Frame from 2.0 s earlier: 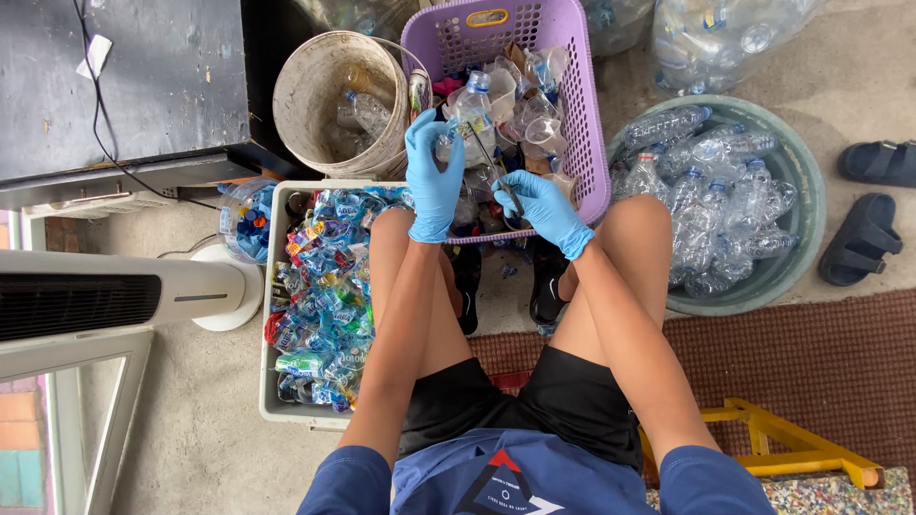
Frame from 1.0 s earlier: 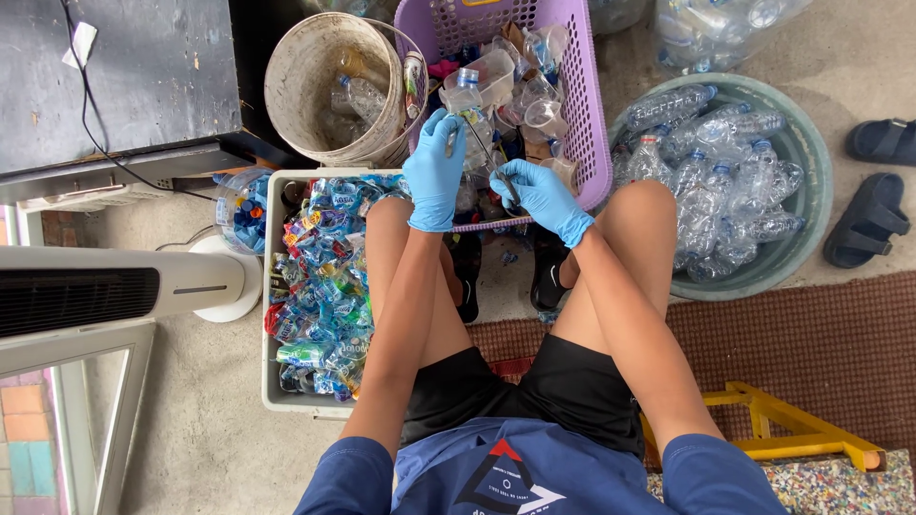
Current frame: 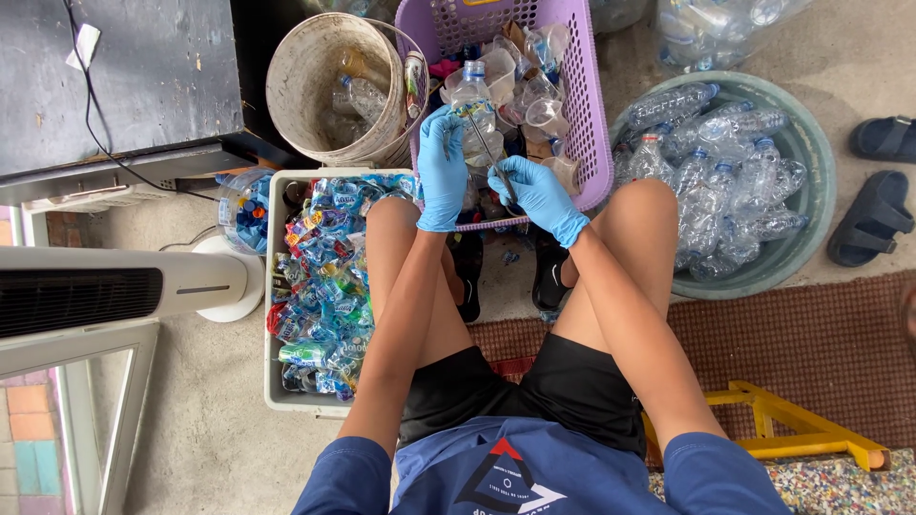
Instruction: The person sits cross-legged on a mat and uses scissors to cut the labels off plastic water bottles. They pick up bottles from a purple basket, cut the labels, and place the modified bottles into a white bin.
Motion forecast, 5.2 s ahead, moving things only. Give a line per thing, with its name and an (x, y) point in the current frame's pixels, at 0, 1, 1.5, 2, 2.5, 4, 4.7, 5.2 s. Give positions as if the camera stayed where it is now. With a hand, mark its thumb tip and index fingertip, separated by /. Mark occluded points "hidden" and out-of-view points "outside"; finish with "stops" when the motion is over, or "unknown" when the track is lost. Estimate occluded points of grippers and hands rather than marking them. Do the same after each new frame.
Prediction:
black-handled scissors: (497, 167) (496, 167) (496, 172) (496, 169) (499, 162) (472, 164) (333, 269) hidden
small crumpled clear bottle: (474, 110) (475, 106) (472, 103) (467, 105) (461, 111) (320, 143) (287, 343) (314, 298)
small blue bottle label: (474, 110) (468, 106) (470, 105) (464, 107) (457, 109) (321, 142) (284, 343) (311, 292)
left hand: (459, 124)/(457, 122) (460, 124)/(454, 111) (459, 120)/(453, 113) (459, 125)/(432, 107) (446, 121)/(429, 103) (306, 165)/(280, 154) (267, 349)/(255, 355) (281, 310)/(267, 312)
right hand: (492, 181)/(494, 174) (489, 187)/(493, 175) (493, 191)/(492, 178) (497, 188)/(491, 178) (501, 177)/(493, 177) (462, 180)/(464, 164) (341, 290)/(350, 267) (371, 275)/(372, 279)

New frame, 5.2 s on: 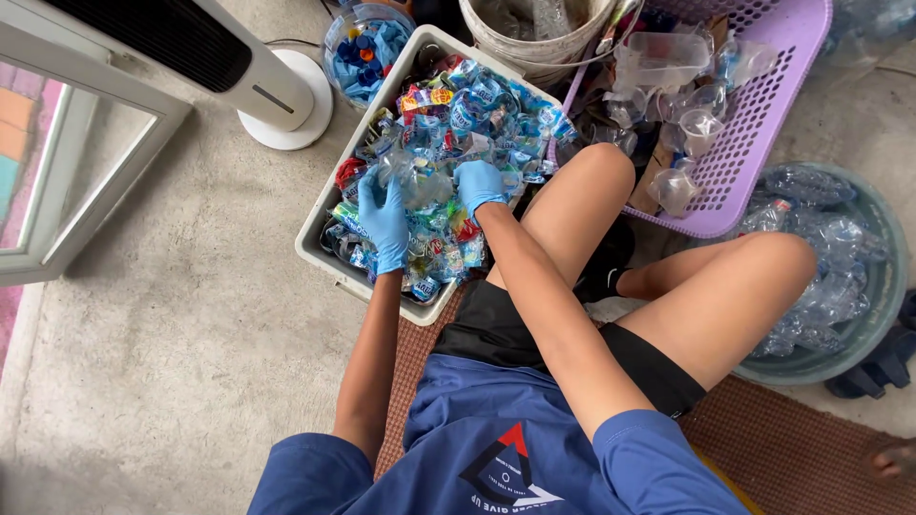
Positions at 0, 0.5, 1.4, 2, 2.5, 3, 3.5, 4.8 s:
small crumpled clear bottle: (415, 176) (414, 167) (418, 175) (404, 177) (409, 177) (414, 177) (408, 183) (344, 217)
left hand: (398, 171)/(382, 164) (400, 148)/(380, 141) (408, 162)/(395, 149) (390, 167)/(369, 154) (398, 183)/(386, 165) (403, 181)/(394, 163) (390, 173)/(383, 157) (373, 232)/(368, 210)
right hand: (464, 185)/(463, 189) (463, 188)/(457, 193) (433, 154)/(429, 161) (439, 163)/(437, 164) (420, 168)/(420, 170) (423, 171)/(423, 172) (429, 170)/(426, 173) (448, 162)/(448, 169)

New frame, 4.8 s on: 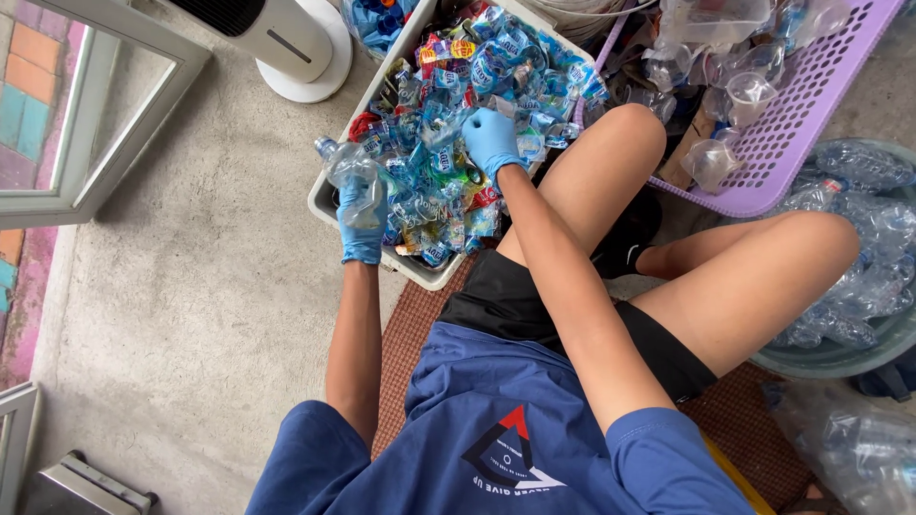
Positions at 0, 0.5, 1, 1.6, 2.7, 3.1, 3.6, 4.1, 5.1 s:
small crumpled clear bottle: (353, 175) (358, 155) (400, 104) outside outside outside stops
small blue bottle label: (447, 132) (438, 149) (453, 129) hidden hidden hidden hidden hidden hidden
dark blue bottle cap: hidden hidden hidden hidden hidden hidden (689, 98) (674, 102) (695, 43)
left hand: (384, 192)/(379, 169) (366, 151)/(368, 139) (419, 94)/(409, 82) outside outside (719, 13)/(726, 3) (711, 7)/(708, 9) (706, 18)/(704, 18) (689, 45)/(707, 24)
right hand: (466, 122)/(466, 128) (455, 160)/(453, 168) (456, 138)/(457, 128) (490, 111)/(499, 115) (757, 68)/(751, 64) (668, 81)/(673, 94) (692, 102)/(689, 109) (667, 110)/(674, 110) (692, 47)/(692, 53)

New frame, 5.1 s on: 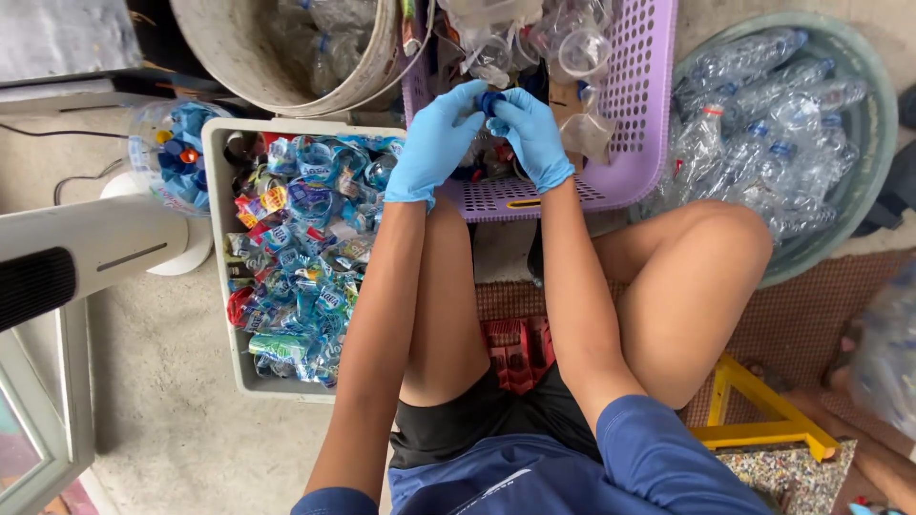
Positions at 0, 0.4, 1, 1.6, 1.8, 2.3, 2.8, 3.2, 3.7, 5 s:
black-handled scissors: hidden hidden (350, 307) (350, 307) (350, 307) (350, 307) (350, 307) (350, 307) (350, 307) (315, 288)
dark blue bottle cap: (488, 102) (490, 119) (421, 133) (397, 139) (354, 158) (270, 184) hidden hidden hidden hidden
left hand: (480, 116)/(487, 82) (482, 131)/(493, 111) (221, 176)/(221, 162) (284, 168)/(277, 136) (351, 186)/(341, 157) (272, 180)/(271, 178) (179, 212)/(173, 223) (150, 197)/(146, 209) (185, 215)/(192, 219) (364, 254)/(366, 254)
right hand: (489, 101)/(493, 105) (494, 117)/(492, 118) (424, 135)/(423, 137) (395, 143)/(392, 139) (360, 156)/(364, 160) (442, 199)/(434, 175) (534, 238)/(528, 230) (531, 239)/(530, 239) (537, 245)/(535, 247) (536, 281)/(541, 278)

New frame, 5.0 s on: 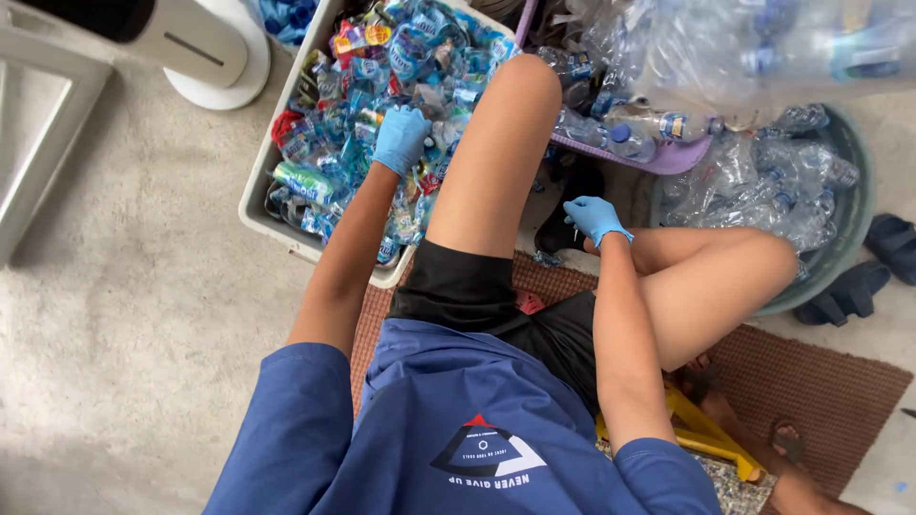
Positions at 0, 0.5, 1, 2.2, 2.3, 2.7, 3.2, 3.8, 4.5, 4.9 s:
black-handled scissors: (381, 117) (388, 90) (368, 83) (386, 102) (391, 103) (391, 82) (381, 24) outside (696, 39) (632, 58)
Aqua bottle with blue cap: hidden hidden hidden outside outside outside outside outside outside (479, 4)
left hand: (420, 129)/(422, 130) (410, 122)/(411, 117) (376, 89)/(375, 93) (362, 101)/(362, 97) (365, 102)/(368, 92) (352, 62)/(362, 65) (332, 33)/(339, 15) (427, 17)/outside (443, 28)/outside (447, 45)/(446, 9)
right hand: (565, 203)/(566, 210) (564, 202)/(564, 212) (573, 161)/(588, 156) (637, 49)/(635, 76) (642, 46)/(641, 45) (614, 131)/(621, 119) (547, 74)/(538, 54) (545, 9)/(536, 14) (652, 71)/(641, 71) (584, 91)/(581, 91)

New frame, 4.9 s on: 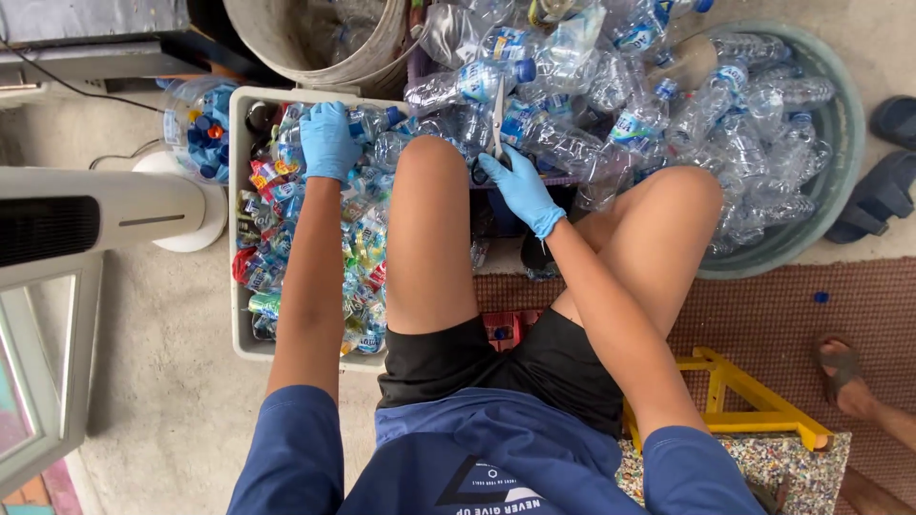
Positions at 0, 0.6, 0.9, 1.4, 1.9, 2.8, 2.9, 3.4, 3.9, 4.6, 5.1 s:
black-handled scissors: (497, 132) (558, 90) (664, 79) (589, 121) (558, 159) (515, 190) (513, 188) (519, 189) (622, 131) (582, 2) (562, 104)
Aqua bottle with blue cap: (348, 124) (423, 25) (575, 126) (534, 146) (504, 156) (461, 140) (460, 139) (470, 139) (464, 133) (455, 106) (456, 116)
clear bottle with blue-white label: (630, 139) (630, 139) (630, 139) (630, 139) (630, 139) (630, 139) (630, 139) (630, 139) (639, 131) (606, 45) (585, 29)
left hand: (354, 142)/(339, 114) (419, 66)/(374, 26) (545, 112)/(528, 64) (515, 115)/(491, 85) (480, 127)/(476, 109) (423, 106)/(422, 84) (425, 104)/(425, 84) (427, 111)/(430, 89) (405, 144)/(417, 97) (404, 94)/(396, 78) (432, 96)/(432, 75)
right hand: (479, 157)/(481, 152) (540, 115)/(544, 89) (620, 101)/(630, 99) (540, 160)/(561, 123) (562, 193)/(548, 162) (529, 216)/(519, 213) (530, 215)/(522, 213) (533, 216)/(521, 209) (620, 130)/(681, 128) outside/(616, 6) (547, 94)/(542, 85)

